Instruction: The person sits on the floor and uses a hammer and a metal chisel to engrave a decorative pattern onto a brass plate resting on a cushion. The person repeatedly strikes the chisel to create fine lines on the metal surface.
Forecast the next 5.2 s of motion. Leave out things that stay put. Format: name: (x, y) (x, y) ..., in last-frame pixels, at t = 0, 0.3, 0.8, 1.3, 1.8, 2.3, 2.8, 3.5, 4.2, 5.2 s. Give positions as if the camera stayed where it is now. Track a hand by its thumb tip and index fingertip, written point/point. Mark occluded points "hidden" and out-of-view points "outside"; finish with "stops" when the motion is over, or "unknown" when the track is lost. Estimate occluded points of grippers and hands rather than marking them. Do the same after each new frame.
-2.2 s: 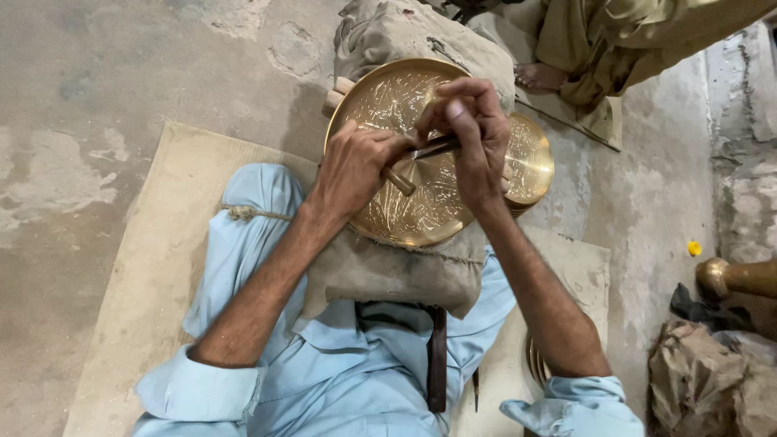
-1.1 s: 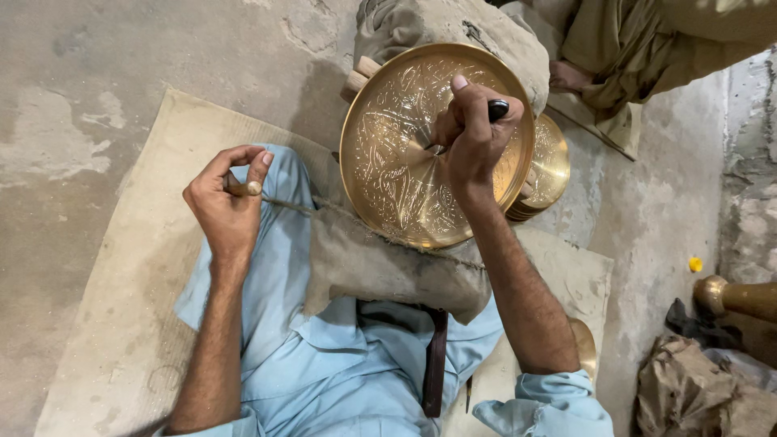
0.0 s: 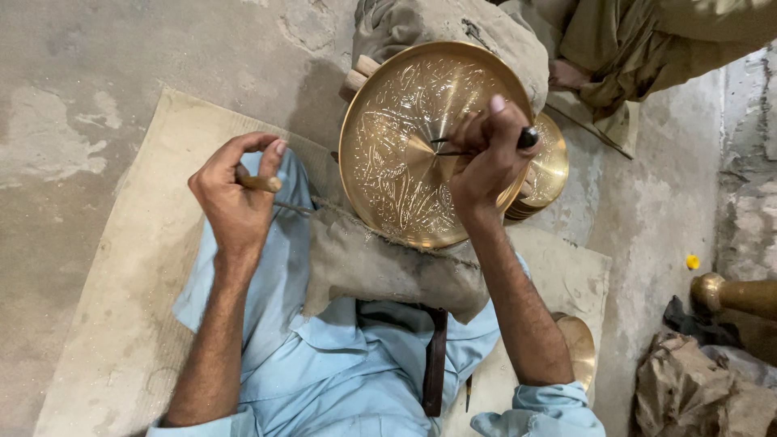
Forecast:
metal chisel: (257, 182) (361, 183) (425, 168) (429, 168) (434, 168) (403, 106) (418, 156) (435, 169) (360, 132) (363, 142)
black metal divider compass: (486, 144) (480, 154) (476, 139) (472, 131) (475, 132) (476, 130) (486, 134) (479, 140) (472, 147) (466, 150)
left hand: (282, 145)/(273, 141) (386, 157)/(385, 142) (437, 144)/(437, 135) (450, 147)/(443, 131) (427, 150)/(475, 133) (432, 96)/(434, 74) (421, 123)/(450, 115) (446, 136)/(443, 135) (375, 110)/(372, 84) (367, 105)/(367, 91)
right hand: (502, 103)/(494, 143) (483, 134)/(464, 140) (458, 153)/(476, 129) (464, 142)/(482, 119) (459, 142)/(486, 121) (462, 138)/(485, 115) (470, 133)/(491, 126) (447, 108)/(458, 91) (461, 150)/(461, 139) (468, 150)/(466, 166)

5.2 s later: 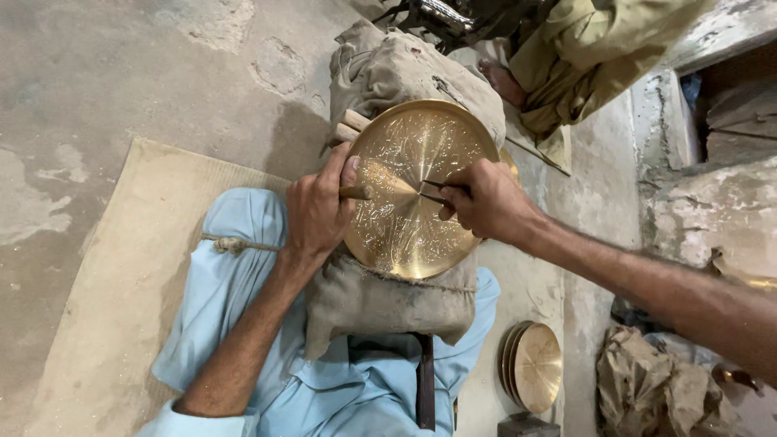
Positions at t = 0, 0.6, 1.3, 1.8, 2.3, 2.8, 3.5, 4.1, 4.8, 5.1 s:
metal chisel: (352, 192) (356, 195) (357, 197) (359, 196) (353, 197) (366, 188) (421, 216) (410, 228) (421, 235) (388, 221)
black metal divider compass: (446, 192) (428, 202) (424, 200) (444, 190) (422, 189) hidden hidden (433, 215) (429, 208) (428, 205)
left hand: (355, 159)/(352, 145) (354, 163)/(351, 146) (357, 164)/(353, 144) (359, 164)/(356, 144) (359, 164)/(353, 146) (385, 166)/(371, 139) (420, 192)/(433, 187) (417, 197)/(425, 193) (409, 213)/(404, 216) (393, 200)/(385, 213)
right hand: (448, 192)/(446, 206) (443, 214)/(427, 195) (439, 228)/(450, 223) (448, 181)/(439, 181) (448, 187)/(448, 179) (455, 195)/(442, 192) (449, 193)/(450, 184) (448, 221)/(445, 209) (418, 189)/(419, 187) (396, 193)/(401, 192)

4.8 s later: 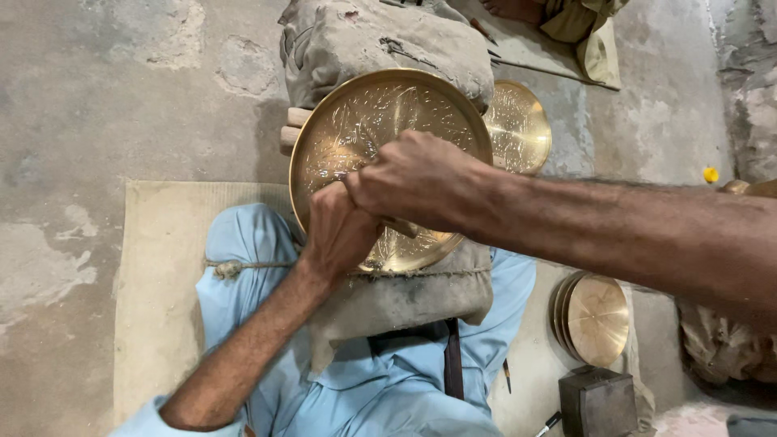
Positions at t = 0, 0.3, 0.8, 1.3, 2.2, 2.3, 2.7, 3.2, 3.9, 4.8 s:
metal chisel: (402, 227) (360, 222) (280, 212) (288, 215) (288, 214) (291, 215) (285, 213) (284, 210) (239, 206) (361, 109)
black metal divider compass: (401, 199) (398, 196) (392, 192) hidden hidden hidden (386, 181) (417, 181) (469, 181) (542, 347)
left hand: (385, 206)/(379, 210) (367, 193)/(361, 209) (294, 184)/(278, 154) (294, 174)/(289, 148) (290, 175)/(284, 151) (292, 178)/(287, 152) (291, 175)/(283, 150) (291, 176)/(282, 151) (268, 188)/(255, 164) (384, 149)/(366, 94)
right hand: (386, 180)/(388, 176) (359, 191)/(366, 188) (404, 206)/(408, 195) (400, 216)/(416, 227) (389, 201)/(390, 204) (395, 204)/(397, 202) (420, 202)/(439, 184) (414, 176)/(417, 189) (474, 195)/(466, 169) (530, 309)/(534, 296)

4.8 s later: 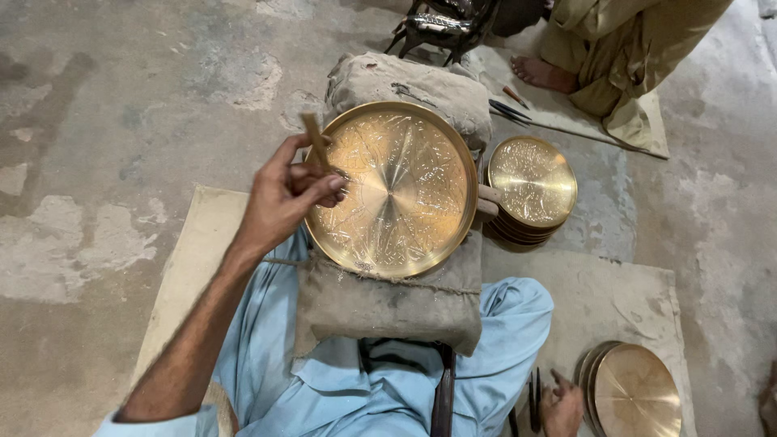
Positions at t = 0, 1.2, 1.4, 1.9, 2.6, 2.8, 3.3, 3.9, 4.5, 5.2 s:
metal chisel: (318, 146) (387, 142) (392, 142) (395, 145) (393, 148) (395, 148) (397, 145) (398, 148) (397, 152) (388, 178)
dark wooden hammer stick: (443, 395) (550, 328) (567, 293) (516, 149) (467, 95) (505, 87) (508, 85) (491, 131) (480, 121) (488, 168)
left hand: (335, 177)/(325, 136) (390, 169)/(385, 109) (393, 173)/(393, 119) (393, 176)/(395, 126) (389, 174)/(393, 130) (391, 175)/(394, 127) (390, 174)/(394, 130) (387, 173)/(395, 132) (389, 177)/(396, 139) (384, 205)/(387, 163)
right hand: (547, 373)/(554, 359) (533, 354)/(560, 321) (537, 316)/(549, 294) (528, 219)/(552, 162) (516, 157)/(503, 88) (522, 147)/(509, 81) (523, 143)/(511, 73) (526, 163)/(506, 101) (526, 167)/(510, 105) (528, 224)/(527, 164)

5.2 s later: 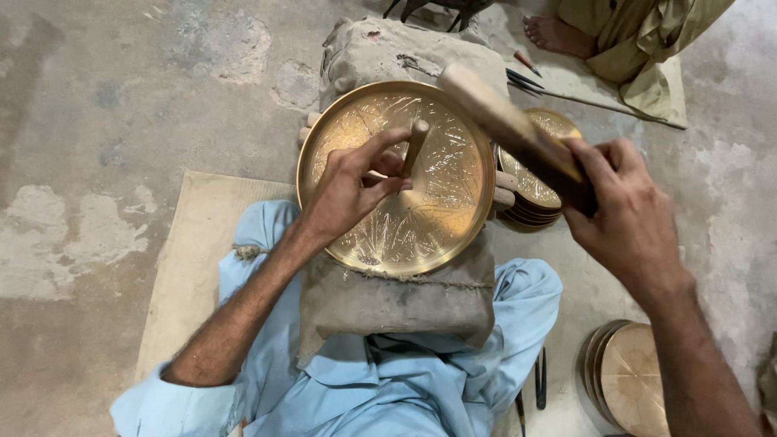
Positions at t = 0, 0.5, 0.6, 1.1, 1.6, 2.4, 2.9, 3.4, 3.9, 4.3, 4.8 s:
metal chisel: (413, 151) (395, 143) (381, 132) (395, 142) (411, 157) (412, 153) (411, 160) (413, 158) (416, 157) (413, 161) (424, 161)
dark wooden hammer stick: (524, 141) (525, 146) (533, 143) (526, 155) (508, 157) (507, 129) (505, 121) (544, 97) (528, 105) (521, 157) (535, 185)
left hand: (407, 180)/(412, 134) (396, 170)/(397, 129) (389, 162)/(383, 119) (395, 172)/(397, 135) (400, 185)/(411, 140) (402, 183)/(413, 142) (400, 187)/(413, 150) (401, 188)/(411, 146) (402, 185)/(412, 143) (402, 191)/(413, 149) (408, 183)/(421, 146)
right hand: (563, 203)/(570, 138) (549, 209)/(571, 152) (549, 215)/(571, 156) (553, 220)/(572, 169) (548, 217)/(548, 154) (554, 184)/(553, 121) (545, 174)/(544, 109) (565, 176)/(575, 102) (550, 177)/(552, 120) (546, 181)/(532, 124) (567, 226)/(561, 169)

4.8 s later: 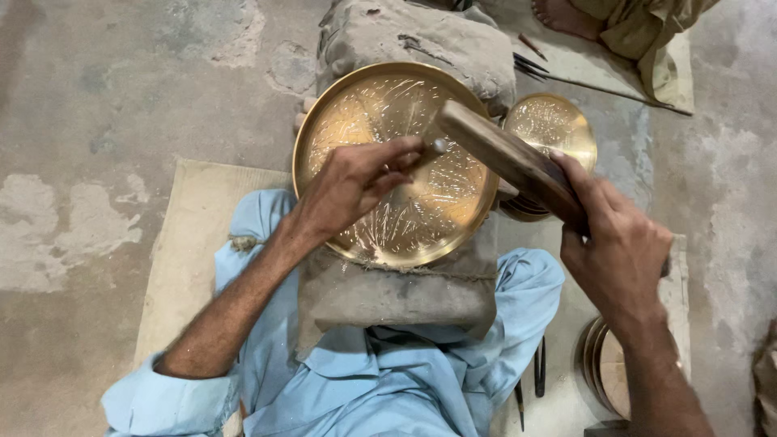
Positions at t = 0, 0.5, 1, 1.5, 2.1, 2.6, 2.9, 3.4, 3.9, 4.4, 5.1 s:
metal chisel: (426, 154) (485, 167) (488, 196) (491, 199) (488, 204) (487, 202) (485, 202) (486, 180) (446, 173) (445, 181) (446, 190)
dark wooden hammer stick: (540, 180) (570, 260) (566, 253) (558, 250) (545, 248) (541, 255) (568, 266) (532, 252) (532, 240) (574, 238) (550, 252)
left hand: (409, 177)/(424, 138) (452, 175)/(491, 154) (459, 193)/(493, 186) (455, 190)/(496, 186) (461, 187)/(493, 190) (458, 184)/(490, 190) (450, 189)/(488, 189) (454, 178)/(487, 175) (412, 171)/(447, 166) (412, 166)/(454, 167) (417, 171)/(452, 174)
right hand: (572, 221)/(568, 162) (520, 292)/(554, 264) (502, 281)/(522, 277) (507, 275)/(524, 267) (510, 278)/(524, 270) (508, 280)/(522, 276) (506, 283)/(523, 277) (511, 293)/(526, 282) (506, 282)/(523, 266) (509, 263)/(529, 255) (514, 255)/(531, 253)

